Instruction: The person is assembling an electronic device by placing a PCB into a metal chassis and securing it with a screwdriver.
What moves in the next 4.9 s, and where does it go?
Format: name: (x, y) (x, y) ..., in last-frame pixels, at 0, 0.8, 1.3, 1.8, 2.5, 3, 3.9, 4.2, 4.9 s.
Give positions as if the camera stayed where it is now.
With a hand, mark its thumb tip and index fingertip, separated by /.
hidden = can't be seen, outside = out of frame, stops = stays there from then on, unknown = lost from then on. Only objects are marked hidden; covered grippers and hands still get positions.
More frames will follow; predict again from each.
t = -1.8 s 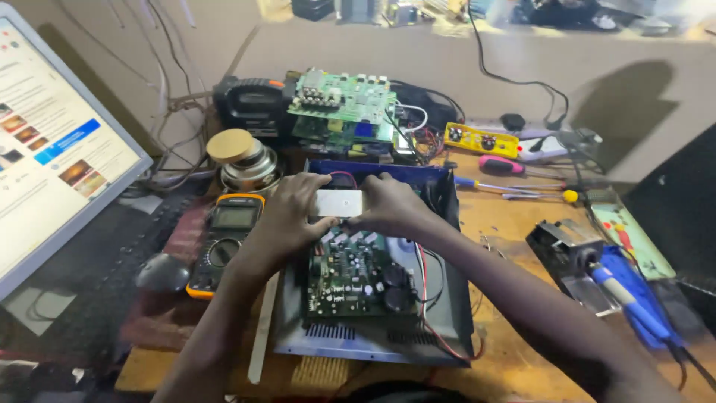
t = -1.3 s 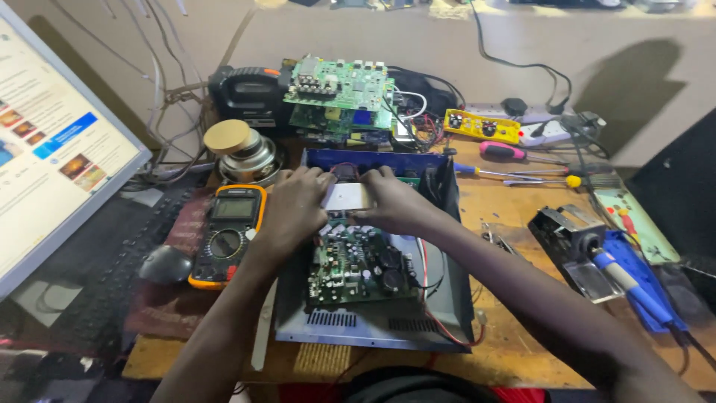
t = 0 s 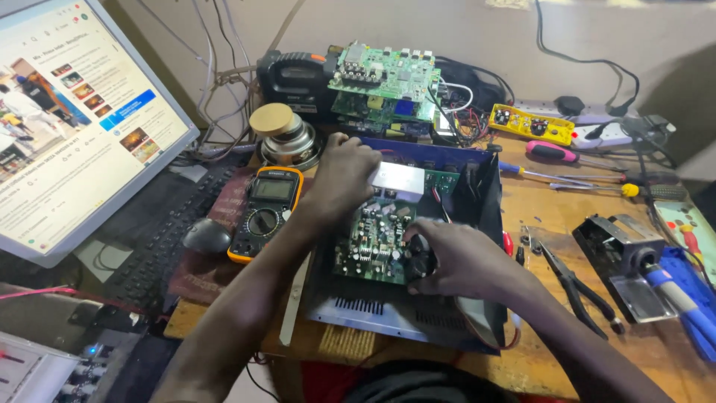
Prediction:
green circuit board with silver heatsink: (381, 229) (373, 239) (381, 230) (384, 224) (384, 223) (382, 226) (399, 232) (415, 237) (415, 237)
blue and yellow screwdriver: (521, 171) (521, 171) (521, 171) (521, 171) (521, 171) (521, 171) (521, 171) (521, 171) (645, 121)
left hand: (366, 183)/(373, 173) (359, 183)/(365, 175) (381, 301)/(408, 232) (380, 288)/(412, 228) (378, 292)/(411, 230) (380, 292)/(411, 232) (398, 262)/(421, 204) (465, 235)/(471, 206) (515, 222)/(515, 200)
right hand: (418, 293)/(408, 236) (415, 289)/(400, 236) (443, 304)/(429, 256) (456, 288)/(442, 258) (450, 291)/(443, 261) (452, 292)/(443, 261) (607, 228)/(601, 220) (580, 226)/(579, 202) (631, 121)/(642, 110)

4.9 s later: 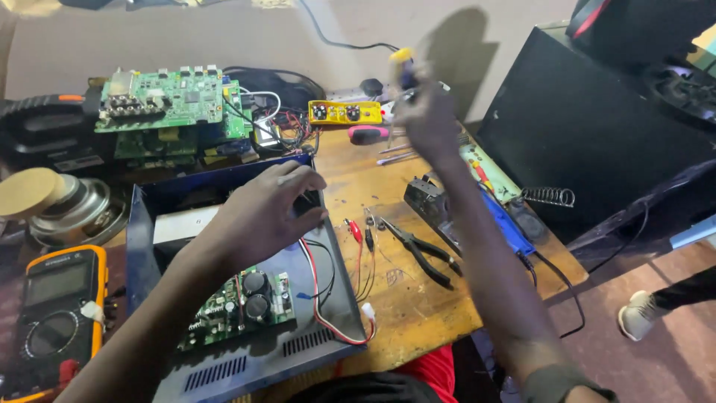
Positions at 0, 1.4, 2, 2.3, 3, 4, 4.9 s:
blue and yellow screwdriver: (405, 87) (482, 175) (492, 175) (447, 185) (461, 180) (425, 197) (459, 184)
left hand: (325, 216)/(322, 193) (388, 219)/(399, 198) (375, 197)/(387, 196) (384, 182)/(387, 172) (366, 186)/(392, 180) (394, 203)/(395, 193) (399, 211)/(404, 210)
right hand: (393, 91)/(398, 79) (495, 180)/(525, 153) (507, 175)/(541, 149) (449, 189)/(467, 167) (466, 186)/(491, 164) (423, 205)/(427, 187) (465, 184)/(495, 157)

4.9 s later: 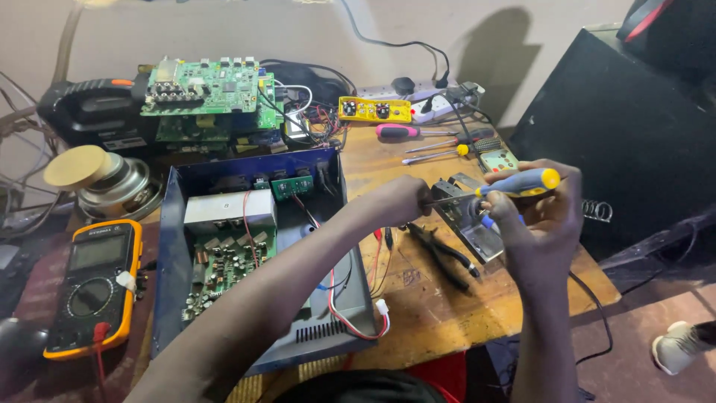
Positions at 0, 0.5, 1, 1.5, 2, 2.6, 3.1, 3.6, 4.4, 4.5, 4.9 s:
blue and yellow screwdriver: (487, 190) (469, 194) (478, 191) (492, 189) (495, 191) (463, 174) (467, 186) (445, 177) (468, 156) (463, 152) (431, 148)
small metal screw: hidden hidden hidden hidden hidden (405, 202) (401, 202) (398, 200) (363, 177) (355, 178) (308, 183)
left hand: (422, 214)/(427, 214) (420, 208)/(426, 202) (420, 209)/(424, 202) (414, 201)/(425, 211) (396, 200)/(417, 193) (398, 160)/(405, 147) (379, 168)/(389, 163) (349, 178)/(357, 164) (365, 185)/(360, 178) (356, 184)/(355, 179) (290, 191)/(305, 178)
right hand: (493, 191)/(527, 165) (470, 204)/(484, 179) (477, 196)/(492, 169) (497, 189)/(530, 167) (502, 191)/(526, 165) (457, 172)/(483, 151) (470, 180)/(502, 156) (440, 171)/(468, 156) (498, 142)/(532, 124) (494, 140)/(527, 116) (461, 137)/(449, 137)

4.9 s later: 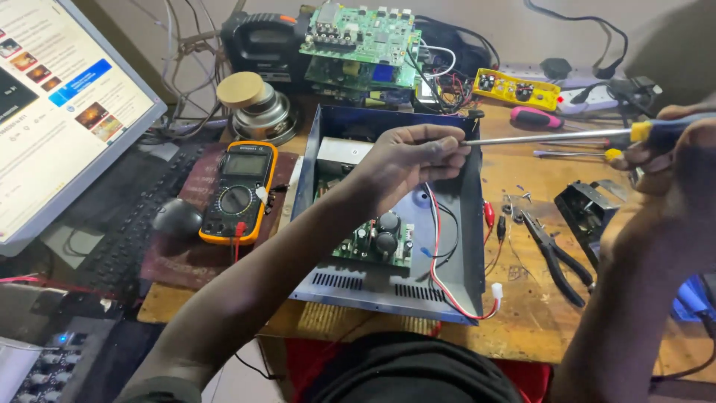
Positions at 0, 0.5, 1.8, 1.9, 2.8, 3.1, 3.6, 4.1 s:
blue and yellow screwdriver: (638, 132) (588, 99) (443, 203) (442, 203) (429, 199) (417, 215) (407, 212) (393, 221)
small metal screw: (461, 143) (437, 141) hidden hidden hidden hidden hidden hidden
left hand: (451, 145)/(464, 137) (436, 153)/(441, 136) (428, 253)/(438, 241) (426, 251)/(437, 239) (417, 247)/(428, 223) (408, 251)/(410, 239) (411, 252)/(415, 240) (403, 254)/(408, 255)
right hand: (695, 126)/(670, 124) (628, 72)/(690, 65) (429, 209)/(466, 182) (426, 210)/(460, 184) (407, 219)/(431, 179) (437, 207)/(407, 196) (422, 211)/(380, 183) (407, 227)/(373, 190)

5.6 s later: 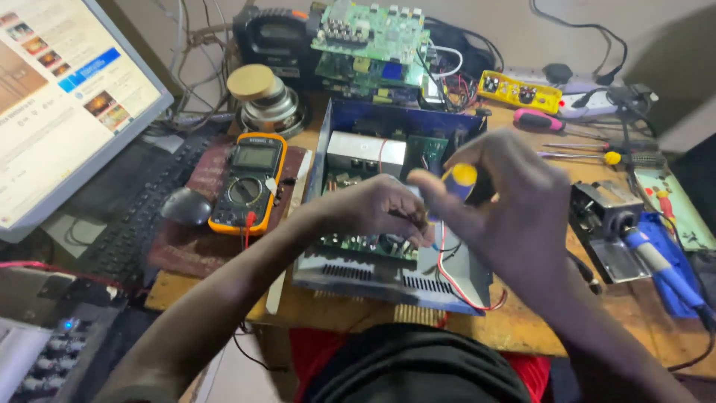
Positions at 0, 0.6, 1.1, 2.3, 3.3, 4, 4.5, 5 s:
blue and yellow screwdriver: (445, 199) (443, 195) (431, 199) (521, 161) (630, 159) (649, 149) (669, 161) (601, 180)
black needle-nose pliers: (584, 273) hidden hidden hidden (561, 242) stops
left hand: (419, 247)/(425, 237) (421, 236)/(426, 243) (413, 238)/(427, 239) (476, 199)/(484, 202) (520, 164)/(527, 161) stops
right hand: (415, 174)/(460, 172) (424, 169)/(447, 163) (415, 202)/(449, 168) (494, 170)/(496, 143) (618, 145)/(627, 140) (644, 129)/(661, 126) (648, 151)/(670, 145) (587, 174)/(583, 178)

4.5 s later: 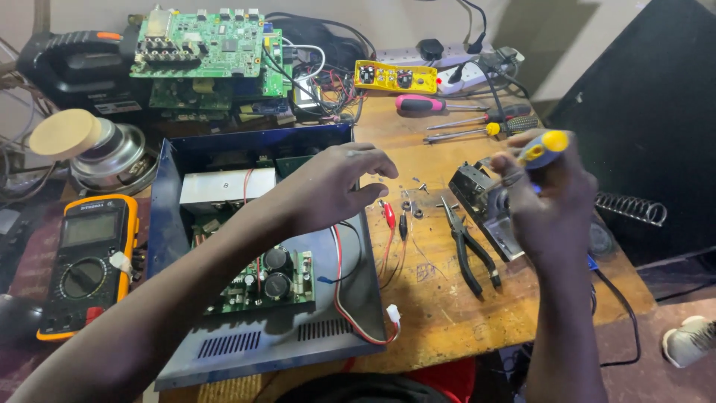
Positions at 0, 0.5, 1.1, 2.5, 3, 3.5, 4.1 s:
blue and yellow screwdriver: (517, 163) (462, 193) (541, 175) (563, 126) (486, 109) (414, 93) (285, 201)
small metal screw: (422, 187) (422, 187) (422, 193) (395, 161) (327, 142) (300, 143) (206, 283)
left hand: (382, 188)/(392, 177) (381, 189)/(390, 178) (415, 196)/(429, 181) (390, 169)/(397, 156) (329, 155)/(335, 133) (291, 156)/(285, 130) (202, 246)/(205, 241)
right hand: (496, 156)/(515, 146) (446, 191)/(447, 192) (552, 156)/(569, 148) (605, 127)/(591, 109) unknown

